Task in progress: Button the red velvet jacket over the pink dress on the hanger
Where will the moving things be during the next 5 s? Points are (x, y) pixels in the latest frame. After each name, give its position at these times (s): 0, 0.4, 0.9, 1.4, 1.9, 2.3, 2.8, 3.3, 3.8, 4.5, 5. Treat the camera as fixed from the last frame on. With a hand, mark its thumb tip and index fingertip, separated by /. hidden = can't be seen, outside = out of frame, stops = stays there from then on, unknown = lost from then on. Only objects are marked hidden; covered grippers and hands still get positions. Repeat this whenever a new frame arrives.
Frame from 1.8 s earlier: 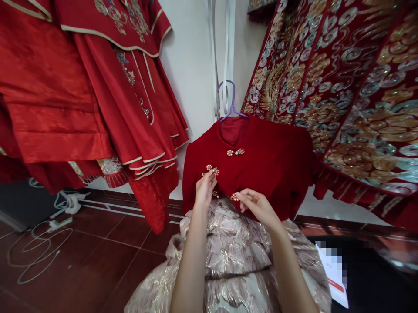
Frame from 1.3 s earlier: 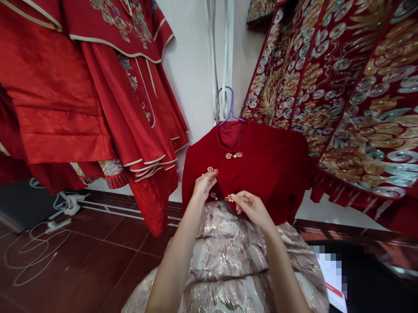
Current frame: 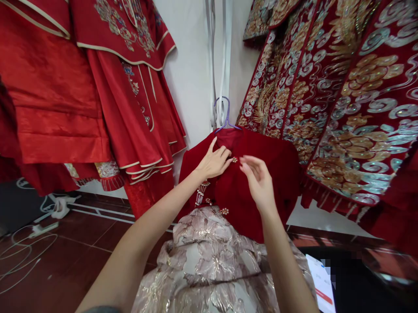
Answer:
red velvet jacket: (240, 178) (239, 155) (233, 149) (237, 147) (239, 153) (197, 184) (198, 196) stops
pink floral dress: (216, 265) (216, 265) (216, 265) (216, 265) (216, 265) (226, 241) (226, 248) (224, 249) (225, 247) (226, 242) (236, 242)
left hand: (231, 160)/(232, 158) (214, 166)/(214, 169) (197, 166)/(189, 157) (199, 167)/(189, 149) (205, 164)/(187, 151) (201, 150)/(190, 157) (199, 149)/(190, 155) (181, 157)/(184, 156) (190, 160)/(192, 161) (204, 158)/(205, 161) (220, 166)/(222, 173)
right hand: (244, 166)/(243, 158) (227, 161)/(252, 153) (258, 161)/(271, 143) (270, 138)/(286, 130) (287, 137)/(287, 153) (265, 144)/(280, 138) (273, 144)/(281, 146) (285, 147)/(286, 157) (281, 183)/(276, 176) (301, 178)/(302, 159) (266, 141)/(268, 128)

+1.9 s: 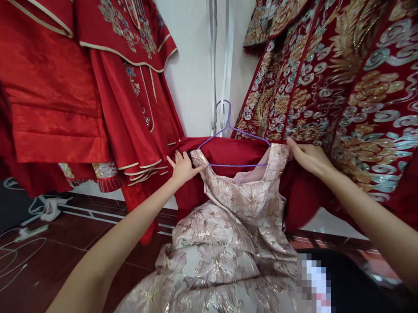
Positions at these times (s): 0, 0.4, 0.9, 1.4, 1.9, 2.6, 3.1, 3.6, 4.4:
red velvet jacket: (240, 155) (198, 185) (199, 198) stops
pink floral dress: (225, 245) (227, 244) (227, 249) (225, 251) (226, 249) (227, 245) (237, 244) (228, 253) (224, 247)
left hand: (205, 165)/(187, 153) (202, 152)/(190, 158) (199, 151)/(190, 156) (181, 158)/(184, 157) (190, 161)/(192, 162) (204, 160)/(205, 163) (221, 168)/(222, 174) (215, 165)/(217, 173) (192, 146)/(194, 142)
right hand: (286, 140)/(286, 155) (266, 146)/(279, 141) (273, 147)/(280, 149) (284, 150)/(285, 160) (281, 185)/(276, 178) (300, 181)/(302, 162) (267, 144)/(268, 131) (261, 152)/(264, 153) (270, 145)/(271, 149)

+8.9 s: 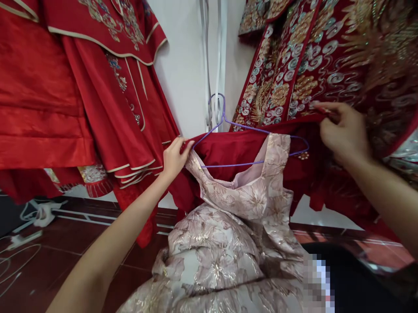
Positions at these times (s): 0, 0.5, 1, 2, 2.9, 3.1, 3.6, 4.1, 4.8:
red velvet jacket: (240, 152) (238, 155) (231, 153) (242, 167) (240, 175) (238, 178) (241, 180) (240, 178) (241, 173)
left hand: (193, 145)/(190, 142) (189, 154)/(190, 151) (188, 143)/(189, 141) (195, 168)/(192, 166) (221, 170)/(221, 165) (222, 170)/(222, 168) (226, 172)/(224, 169) (225, 171)/(225, 170) (226, 170)/(228, 168)
right hand: (320, 121)/(312, 106) (315, 169)/(303, 152) (273, 162)/(260, 167) (242, 194)/(246, 184) (232, 170)/(229, 166) (229, 170)/(226, 166) (233, 169)/(224, 163) (229, 170)/(229, 158) (229, 171)/(229, 155)

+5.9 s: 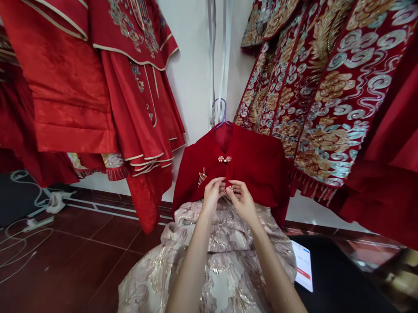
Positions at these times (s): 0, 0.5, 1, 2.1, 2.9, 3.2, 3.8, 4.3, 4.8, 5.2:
left hand: (221, 180)/(224, 179) (224, 186)/(205, 171) (213, 179)/(207, 170) (206, 174)/(206, 171) (209, 187)/(209, 183) (221, 186)/(216, 180) (249, 206)/(247, 200) (236, 201)/(231, 203) (224, 193)/(222, 193) (210, 193)/(205, 187)
right hand: (229, 190)/(230, 183) (227, 191)/(228, 188) (227, 192)/(228, 189) (210, 173)/(209, 171) (234, 199)/(232, 197) (237, 206)/(233, 203) (260, 208)/(258, 209) (269, 191)/(273, 183) (239, 198)/(237, 197) (218, 203)/(222, 202)

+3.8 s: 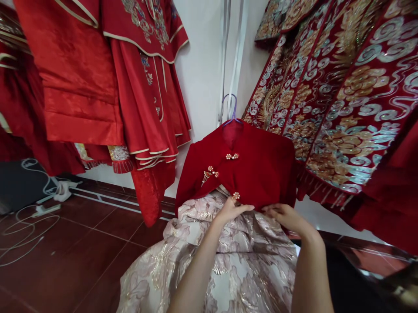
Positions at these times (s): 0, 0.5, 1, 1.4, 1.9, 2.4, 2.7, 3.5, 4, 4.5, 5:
left hand: (255, 207)/(253, 201) (243, 201)/(237, 203) (229, 192)/(227, 192) (214, 191)/(209, 185) (208, 184)/(207, 184) (225, 200)/(216, 194) (225, 199)/(219, 193) (225, 200)/(222, 195) (223, 198)/(224, 195) (213, 190)/(213, 185) (216, 193)/(217, 191)
right hand: (266, 210)/(264, 211) (276, 193)/(281, 185) (246, 198)/(243, 197) (222, 202)/(227, 201) (243, 191)/(247, 191) (235, 195)/(238, 194) (228, 196)/(231, 194) (228, 195)/(230, 196) (228, 194)/(229, 195) (235, 190)/(237, 187) (250, 186)/(251, 184)

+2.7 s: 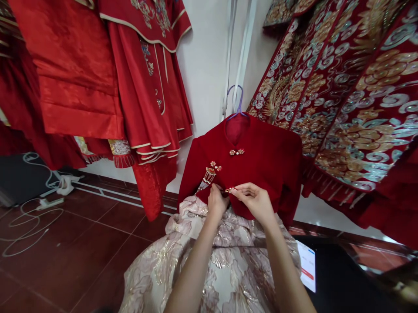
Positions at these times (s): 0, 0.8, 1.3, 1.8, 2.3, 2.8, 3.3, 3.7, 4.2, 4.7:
left hand: (228, 195)/(222, 189) (228, 195)/(225, 190) (226, 193)/(227, 190) (216, 186)/(217, 181) (219, 188)/(220, 186) (229, 192)/(228, 190) (230, 189)/(227, 189) (219, 173)/(220, 173) (220, 167)/(221, 167) (219, 164)/(217, 170)
right hand: (233, 191)/(235, 190) (232, 190)/(233, 191) (231, 190)/(233, 190) (239, 186)/(241, 183) (255, 182)/(256, 179) (232, 194)/(234, 187) (233, 193)/(233, 187) (238, 190)/(238, 190) (235, 191)/(236, 191) (231, 196)/(227, 190)

